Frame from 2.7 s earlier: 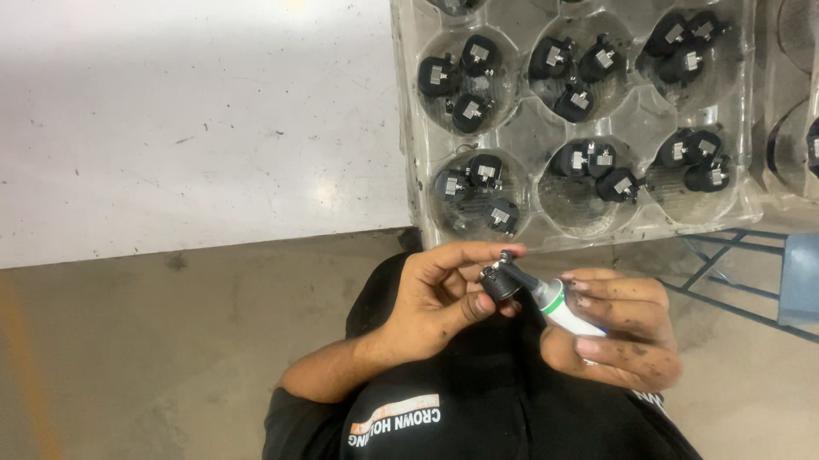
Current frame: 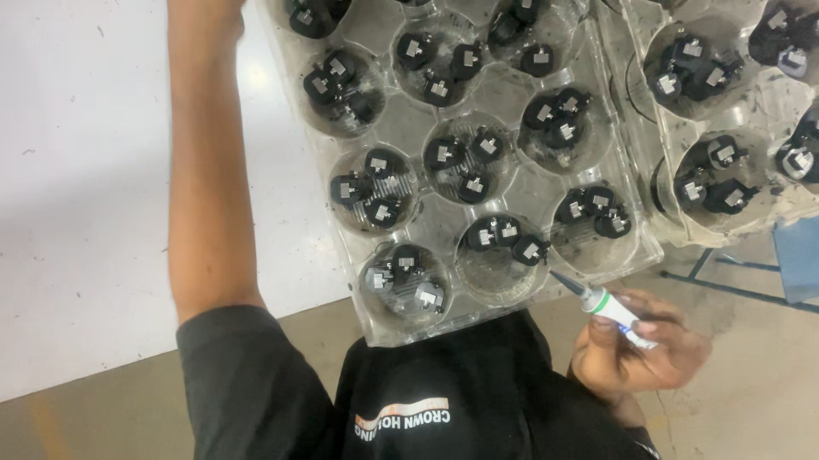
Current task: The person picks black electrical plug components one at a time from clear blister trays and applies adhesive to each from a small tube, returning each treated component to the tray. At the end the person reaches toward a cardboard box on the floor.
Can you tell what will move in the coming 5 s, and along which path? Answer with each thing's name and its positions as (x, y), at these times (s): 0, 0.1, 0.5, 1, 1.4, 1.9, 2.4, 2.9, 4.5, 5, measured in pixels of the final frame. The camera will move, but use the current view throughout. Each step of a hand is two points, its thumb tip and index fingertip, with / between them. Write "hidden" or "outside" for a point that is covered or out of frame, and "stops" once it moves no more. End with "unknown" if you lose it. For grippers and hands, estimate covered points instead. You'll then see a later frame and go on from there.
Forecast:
white adhesive tube with black nozzle: (607, 308) (602, 303) (502, 316) (469, 333) (465, 341) (465, 343) (482, 358) (474, 340) (616, 284) (618, 278)
black plug component: hidden (280, 13) (367, 298) (378, 312) (391, 311) (392, 310) (402, 327) (414, 324) hidden hidden
right hand: (604, 312)/(644, 324) (595, 307)/(640, 317) (492, 321)/(535, 326) (469, 373)/(486, 358) (458, 359)/(486, 361) (458, 367)/(484, 363) (483, 395)/(527, 385) (464, 353)/(492, 366) (612, 293)/(647, 298) (610, 284)/(646, 290)

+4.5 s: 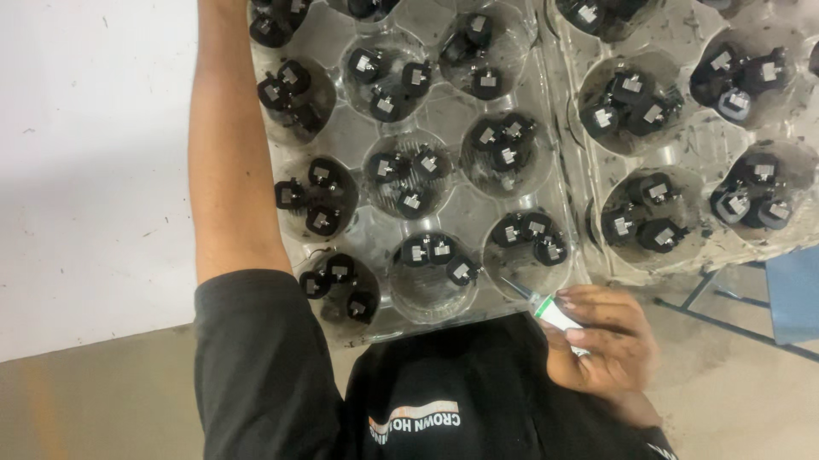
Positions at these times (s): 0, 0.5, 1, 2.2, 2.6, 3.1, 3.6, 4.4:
white adhesive tube with black nozzle: (550, 310) (555, 305) (568, 310) (404, 347) (386, 348) (386, 345) (397, 346) (397, 328)
right hand: (546, 320)/(576, 328) (548, 310)/(578, 320) (560, 314)/(595, 325) (406, 358)/(416, 371) (383, 367)/(394, 373) (383, 358)/(392, 371) (391, 357)/(415, 364) (400, 342)/(408, 352)

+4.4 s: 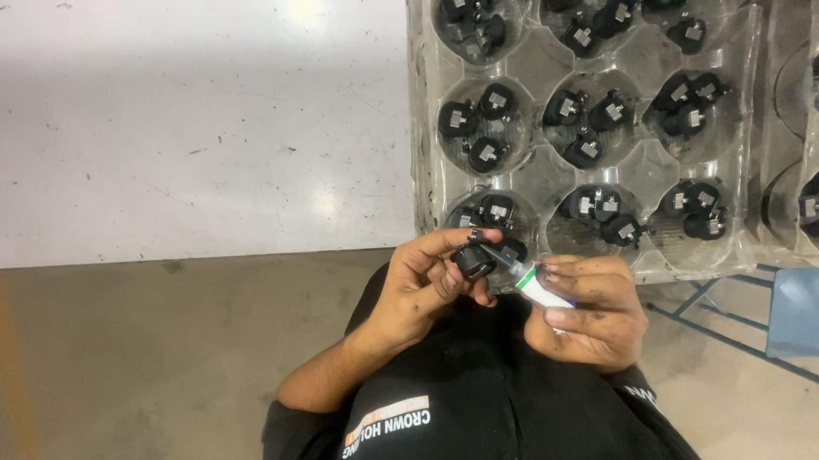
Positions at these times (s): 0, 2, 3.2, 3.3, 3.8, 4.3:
white adhesive tube with black nozzle: (534, 284) (717, 298) (541, 301) (538, 302) (547, 309) (542, 308)
right hand: (529, 299)/(555, 309) (702, 301)/(753, 317) (537, 313)/(568, 324) (534, 317)/(563, 327) (538, 326)/(567, 339) (540, 319)/(565, 335)

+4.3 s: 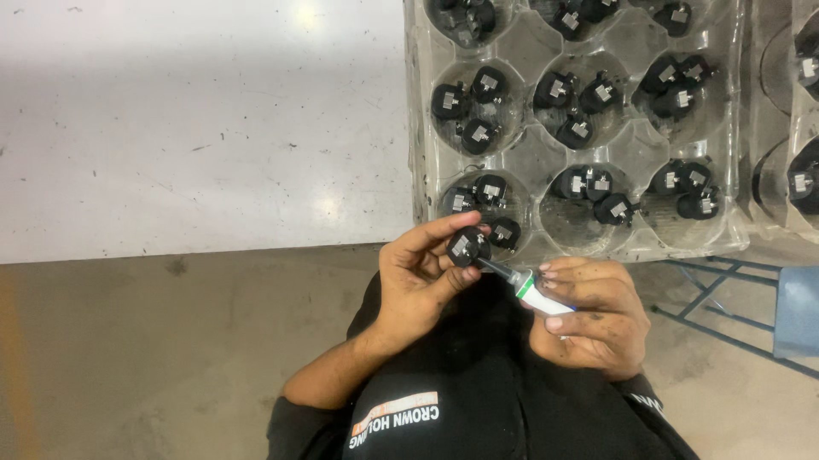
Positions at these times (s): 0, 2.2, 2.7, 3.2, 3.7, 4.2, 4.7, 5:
white adhesive tube with black nozzle: (534, 291) (682, 300) (675, 288) (662, 300) (600, 255) (547, 282) (550, 287) (550, 291)
black plug component: hidden hidden outside (535, 65) (482, 202) (484, 226) (493, 236) (489, 235)
right hand: (532, 302)/(556, 316) (671, 303)/(717, 324) (662, 289)/(706, 306) (654, 299)/(690, 324) (583, 260)/(632, 272) (539, 299)/(573, 307) (542, 300)/(574, 312) (540, 304)/(571, 317)

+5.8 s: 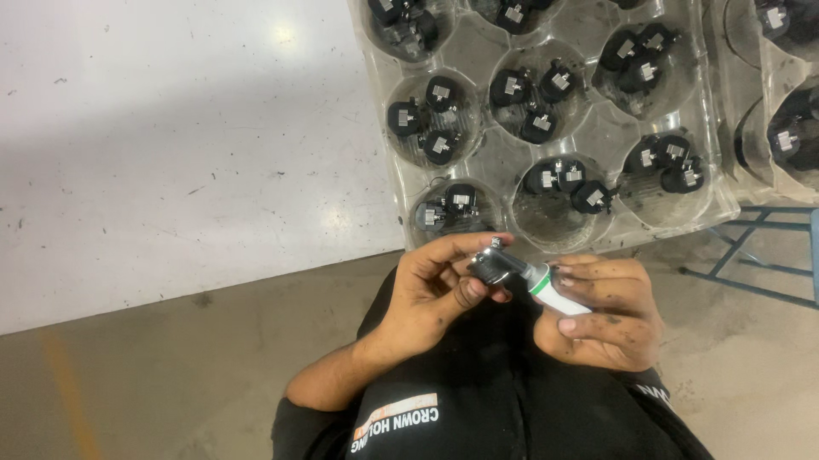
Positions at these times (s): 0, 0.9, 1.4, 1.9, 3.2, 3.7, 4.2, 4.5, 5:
white adhesive tube with black nozzle: (548, 289) (650, 289) (696, 270) (734, 246) (718, 256) (692, 277) (695, 289) (693, 292) (710, 287)
black plug component: (493, 264) (483, 184) hidden hidden hidden hidden hidden hidden hidden
black plug component: hidden hidden hidden hidden (624, 238) (625, 248) (627, 254) (622, 254) (633, 263)
left hand: (481, 285)/(498, 241) (484, 199)/(481, 144) unknown
right hand: (535, 308)/(569, 319) (640, 294)/(688, 309) (682, 273)/(726, 290) (718, 250)/(768, 264) (703, 271)/(771, 273) (682, 301)/(725, 301) (684, 305)/(726, 311) (684, 305)/(721, 314) (693, 294)/(746, 308)

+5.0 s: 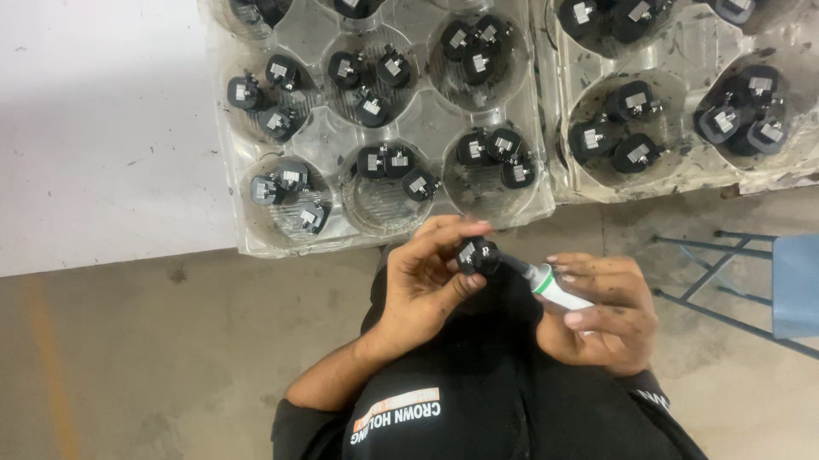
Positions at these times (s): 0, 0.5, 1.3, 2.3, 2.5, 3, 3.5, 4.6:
white adhesive tube with black nozzle: (552, 287) (547, 286) (633, 285) (628, 250) (628, 250) (631, 235) (570, 248) (591, 267)
black plug component: (477, 257) (487, 261) (470, 194) hidden hidden hidden hidden hidden
black plug component: hidden hidden hidden outside outside (491, 146) (513, 202) (544, 209)
left hand: (484, 275)/(484, 225) (481, 283)/(497, 237) (471, 212)/(471, 157) outside outside (471, 181)/(443, 125) (509, 231)/(498, 179) (534, 239)/(528, 187)
right hand: (541, 294)/(575, 310) (541, 293)/(571, 312) (612, 283)/(663, 301) (611, 251)/(662, 265) (610, 252)/(657, 268) (611, 233)/(664, 253) (560, 260)/(604, 265) (581, 272)/(613, 289)

